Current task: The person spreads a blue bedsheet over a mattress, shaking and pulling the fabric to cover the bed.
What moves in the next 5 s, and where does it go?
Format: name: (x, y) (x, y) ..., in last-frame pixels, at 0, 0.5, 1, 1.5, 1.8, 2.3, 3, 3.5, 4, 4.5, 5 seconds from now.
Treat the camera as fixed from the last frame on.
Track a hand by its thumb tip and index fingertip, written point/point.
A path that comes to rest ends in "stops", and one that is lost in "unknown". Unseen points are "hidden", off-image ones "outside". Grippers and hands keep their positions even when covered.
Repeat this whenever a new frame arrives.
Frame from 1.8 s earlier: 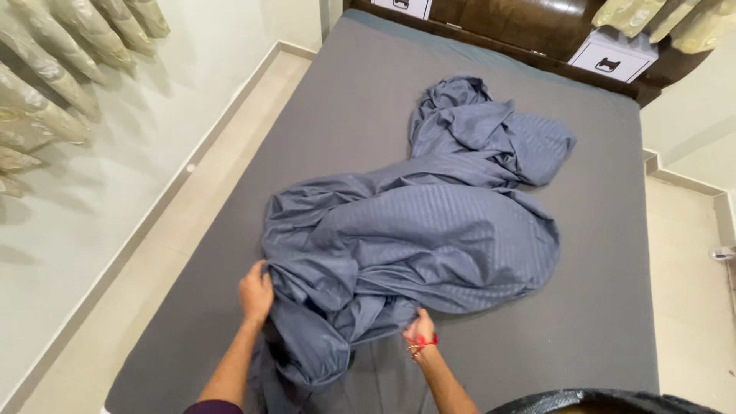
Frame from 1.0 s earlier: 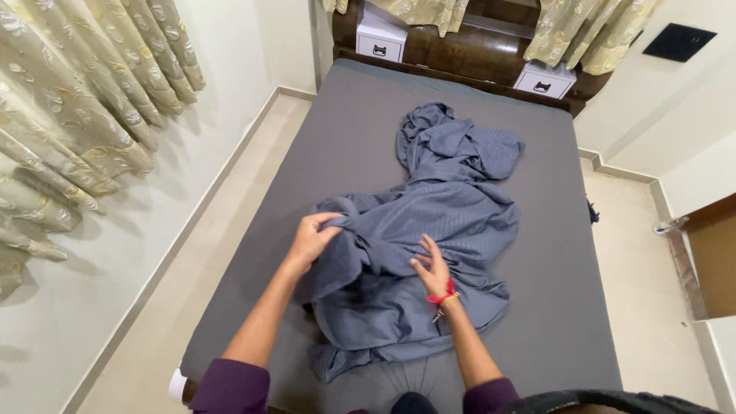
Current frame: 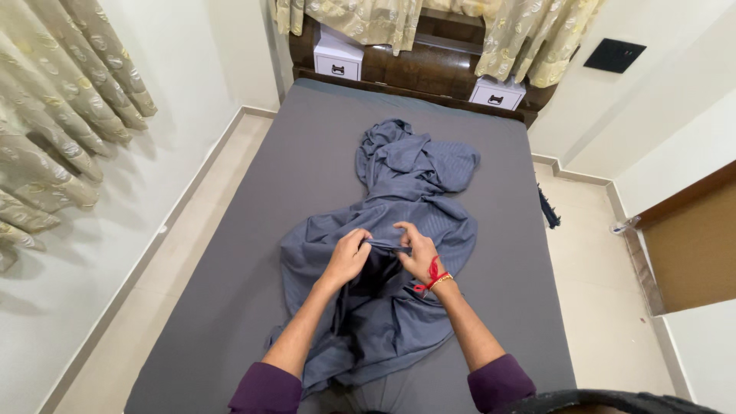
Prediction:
blue striped bedsheet: (391, 236) (388, 245) (382, 246) (384, 245) (400, 227) (395, 223) (391, 227) (396, 221) (396, 228) (364, 238) (363, 229)
left hand: (369, 244)/(369, 237) (332, 235)/(333, 231) (260, 238)/(262, 233) (293, 237)/(289, 233) (362, 247)/(352, 242) (258, 253)/(258, 245) (156, 262)/(160, 256) (345, 304)/(344, 276) (200, 269)/(203, 261) (192, 269)/(192, 261) (240, 263)/(231, 255)
right hand: (401, 251)/(398, 232) (419, 249)/(422, 241) (530, 236)/(526, 220) (484, 256)/(493, 246) (377, 267)/(377, 244) (486, 236)/(479, 222) (480, 276)/(480, 266) (371, 299)/(363, 287) (436, 297)/(433, 292) (419, 313)/(425, 295) (353, 286)/(347, 278)

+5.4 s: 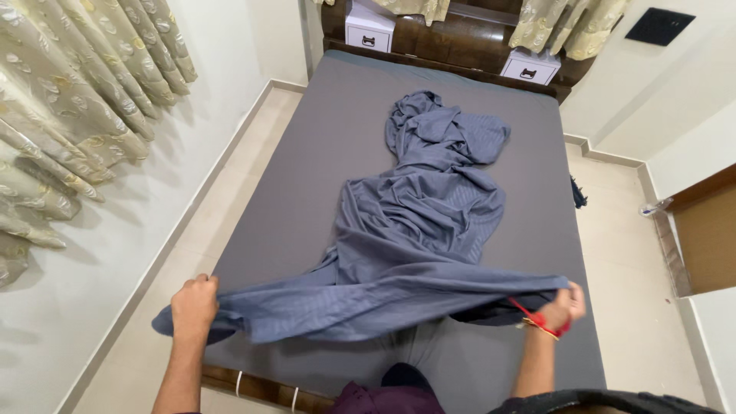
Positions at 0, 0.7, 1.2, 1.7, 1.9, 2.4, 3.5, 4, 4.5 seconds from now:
blue striped bedsheet: (414, 236) (397, 226) (401, 210) (410, 204) (407, 203) (436, 197) (381, 184) (356, 194) (350, 212)
left hand: (213, 295)/(213, 288) (268, 294)/(266, 291) (318, 274)/(307, 266) (341, 269)/(332, 258) (356, 284)/(360, 268) (308, 301)/(308, 298) (291, 262)/(295, 260) (196, 274)/(198, 278) (379, 290)/(381, 265)
right hand: (559, 279)/(553, 282) (422, 268)/(431, 250) (374, 220)/(377, 218) (453, 229)/(452, 218) (400, 226)/(381, 213) (407, 221)/(407, 218) (365, 297)/(360, 283) (439, 273)/(441, 262) (394, 282)/(394, 269)

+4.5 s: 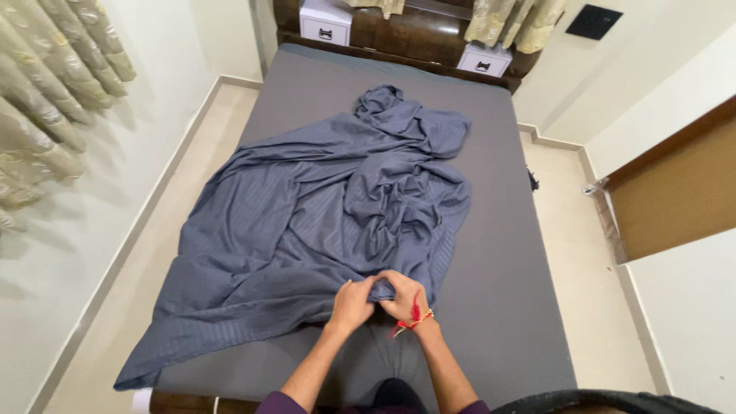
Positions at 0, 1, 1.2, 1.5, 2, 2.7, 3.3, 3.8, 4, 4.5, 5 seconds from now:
blue striped bedsheet: (333, 219) (343, 203) (343, 202) (357, 225) (354, 226) (363, 231) (347, 261) (337, 174) (339, 198) (318, 222) (322, 220)
left hand: (371, 300)/(372, 273) (285, 261)/(289, 250) (248, 261)/(252, 256) (209, 288)/(208, 277) (341, 294)/(332, 283) (213, 316)/(218, 303) (216, 367)/(206, 373) (152, 211)/(150, 203) (136, 238)/(135, 229) (120, 279)/(126, 271) (95, 284)/(102, 280)
right hand: (387, 290)/(386, 276) (484, 282)/(484, 264) (539, 302)/(536, 286) (634, 338)/(640, 327) (411, 341)/(422, 296) (487, 368)/(496, 353) (457, 385)/(460, 391) (520, 235)/(509, 237) (537, 262)/(531, 257) (518, 318)/(519, 299) (511, 332)/(508, 315)

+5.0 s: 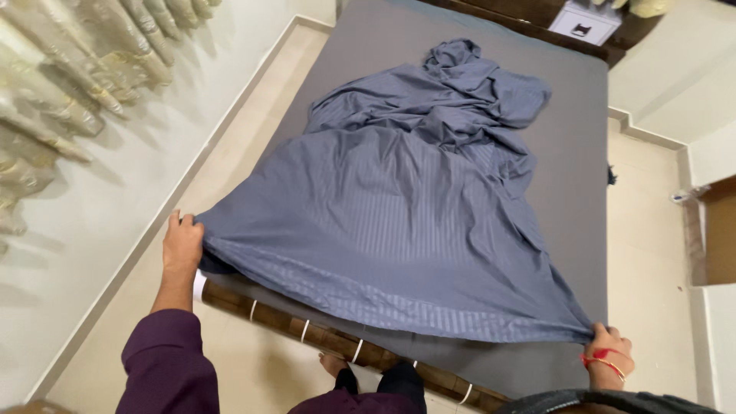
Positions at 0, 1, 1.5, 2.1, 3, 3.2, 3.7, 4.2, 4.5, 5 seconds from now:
blue striped bedsheet: (403, 195) (401, 189) (396, 203) (384, 234) (446, 216) (448, 215) (440, 224) (480, 222) (480, 218) (472, 210)
left hand: (195, 232)/(199, 229) (217, 263)/(216, 254) (126, 407)/(122, 378) (299, 380)/(289, 348) (528, 309)/(508, 289) (539, 309)/(531, 295) (557, 316)/(552, 316) (540, 333)/(528, 280) stops
right hand: (592, 336)/(591, 318) (375, 351)/(376, 312) (382, 363)/(370, 348) (434, 383)/(444, 368) (563, 349)/(558, 341) (561, 314)/(558, 307) (628, 338)/(623, 339) (629, 336)/(636, 337) (706, 374)/(703, 377) (608, 266)/(615, 263)

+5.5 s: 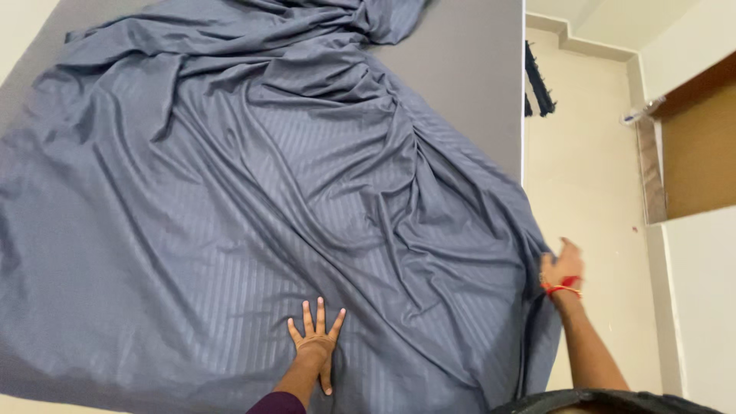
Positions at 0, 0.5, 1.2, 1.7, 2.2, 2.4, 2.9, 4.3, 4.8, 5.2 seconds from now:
blue striped bedsheet: (276, 184) (294, 199) (245, 209) (254, 171) (278, 164) (271, 147) (270, 114) (249, 131) (262, 149) (233, 128)
left hand: (328, 395)/(342, 308) (348, 386)/(353, 306) (384, 287)/(313, 257) (397, 295)/(327, 268) (391, 178)/(339, 155) (392, 117)/(331, 103) (380, 124)/(317, 103) (336, 49)/(316, 74) (337, 89)/(324, 91) outside
right hand: (537, 251)/(561, 235) (568, 200)/(570, 207) (456, 133)/(463, 133) (436, 79)/(439, 61) (475, 9)/(478, 0) (415, 13)/outside outside outside (299, 31)/(279, 40) outside

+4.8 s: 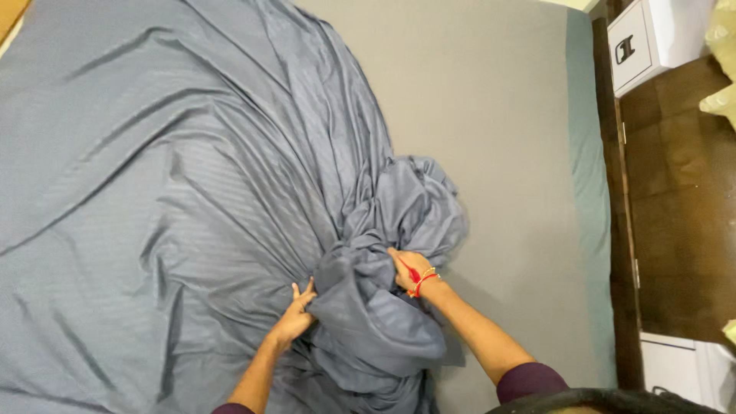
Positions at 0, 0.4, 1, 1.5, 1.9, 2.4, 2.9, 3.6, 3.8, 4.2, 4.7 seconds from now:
blue striped bedsheet: (219, 219) (278, 189) (326, 179) (328, 197) (322, 194) (330, 191) (332, 165) (325, 154) (295, 159) (316, 182) (290, 185)
left hand: (320, 316)/(326, 297) (484, 227)/(478, 198) (447, 327)/(452, 322) (424, 402)/(430, 390) (443, 299)/(443, 260) (425, 271)/(420, 264) (378, 282)/(372, 250) (426, 322)/(425, 313) (361, 326)/(363, 304) (361, 317)/(355, 307) (298, 313)/(300, 309)
right hand: (399, 274)/(393, 246) (653, 176)/(679, 155) (501, 270)/(485, 234) (580, 312)/(578, 300) (565, 308)/(577, 300) (584, 253)/(608, 234) (503, 271)/(503, 233) (542, 304)/(546, 286) (458, 316)/(463, 285) (432, 292)/(431, 281) (493, 343)/(492, 321)

